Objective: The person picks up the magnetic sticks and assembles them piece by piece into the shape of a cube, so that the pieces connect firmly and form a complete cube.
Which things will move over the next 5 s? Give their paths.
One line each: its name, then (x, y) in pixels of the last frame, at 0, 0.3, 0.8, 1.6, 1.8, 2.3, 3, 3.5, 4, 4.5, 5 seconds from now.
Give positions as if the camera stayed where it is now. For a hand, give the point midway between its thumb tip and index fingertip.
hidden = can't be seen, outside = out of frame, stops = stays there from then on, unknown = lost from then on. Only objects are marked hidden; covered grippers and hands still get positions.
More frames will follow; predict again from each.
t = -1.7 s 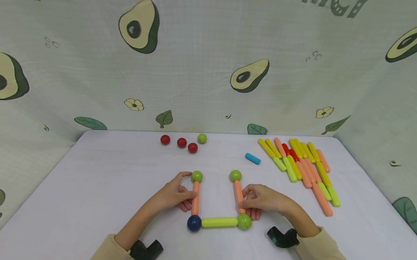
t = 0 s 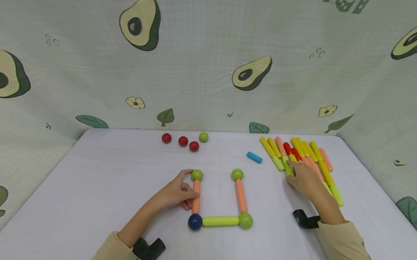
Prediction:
magnetic stick and ball frame: (219, 201) (219, 201) (220, 203) (222, 206) (224, 209) (224, 210) (223, 207) (222, 203) (218, 197) (217, 194) (217, 192)
lime green magnetic stick: (287, 166) (290, 166) (294, 168) (256, 163) (246, 164) (226, 161) (223, 175) (222, 175) (218, 173) (215, 172) (215, 170)
right hand: (292, 171) (294, 170) (305, 165) (264, 169) (254, 171) (233, 168) (232, 180) (229, 180) (232, 174) (232, 174) (235, 171)

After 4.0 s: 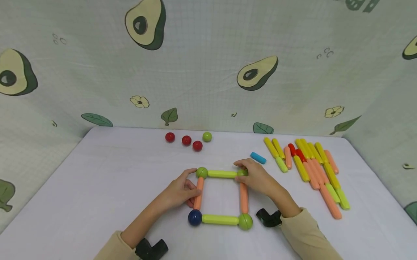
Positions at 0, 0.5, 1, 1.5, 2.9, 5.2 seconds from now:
short blue magnetic stick: (258, 157) (258, 157) (258, 157) (258, 157) (221, 173) (210, 179)
peach magnetic stick: (288, 158) (288, 158) (288, 158) (288, 158) (288, 158) (279, 154)
right hand: (236, 174) (236, 174) (238, 171) (263, 160) (228, 181) (285, 163)

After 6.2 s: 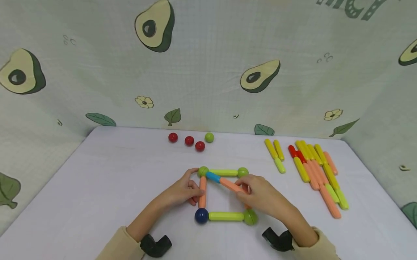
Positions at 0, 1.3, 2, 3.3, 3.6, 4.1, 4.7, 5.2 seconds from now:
magnetic stick and ball frame: (224, 195) (225, 195) (225, 194) (232, 190) stops
peach magnetic stick: (233, 186) (233, 189) (231, 197) (241, 193) stops
left hand: (202, 184) (202, 183) (202, 184) (208, 178) stops
right hand: (236, 195) (235, 194) (232, 201) (261, 181) (301, 168) (300, 172) (302, 172) (304, 171)

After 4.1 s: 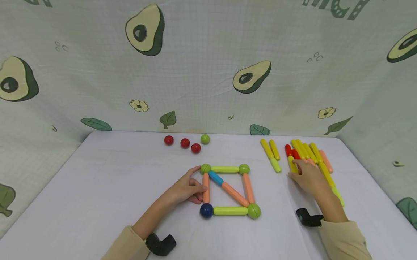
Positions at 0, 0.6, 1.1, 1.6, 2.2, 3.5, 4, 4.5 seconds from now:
yellow magnetic stick: (293, 166) (292, 166) (292, 168) (274, 173) (243, 181) (205, 199) stops
short red magnetic stick: (288, 150) (285, 151) (284, 155) (286, 163) stops
left hand: (204, 181) (204, 180) (204, 180) (204, 180) (204, 180) (202, 180) (168, 142) (167, 138)

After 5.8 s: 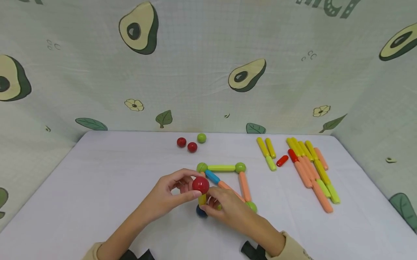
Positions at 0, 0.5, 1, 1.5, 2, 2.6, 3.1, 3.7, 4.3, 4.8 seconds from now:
peach magnetic stick: (304, 174) (304, 174) (300, 171) (297, 169) (299, 170) (271, 160) (235, 181) (232, 184) stops
left hand: (201, 188) (202, 189) (203, 190) (203, 190) (203, 189) (203, 189) (203, 189) (203, 188) (191, 169) (179, 140)
right hand: (201, 207) (220, 188) (295, 164) (302, 171) (301, 171) (277, 158) (246, 185) (238, 187) stops

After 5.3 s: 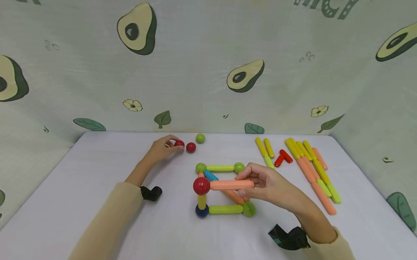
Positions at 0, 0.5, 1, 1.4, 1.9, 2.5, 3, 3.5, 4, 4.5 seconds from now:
red magnetic ball: (179, 145) (177, 197) (220, 233) (225, 231) (225, 231) (225, 231) (225, 231) (225, 232) (225, 227) (258, 186)
left hand: (180, 146) (180, 200) (224, 242) (230, 240) (217, 200) (222, 187) stops
right hand: (238, 190) (238, 189) (238, 189) (238, 189) (238, 189) (238, 189) (242, 197) (225, 235) (225, 232) (260, 189)

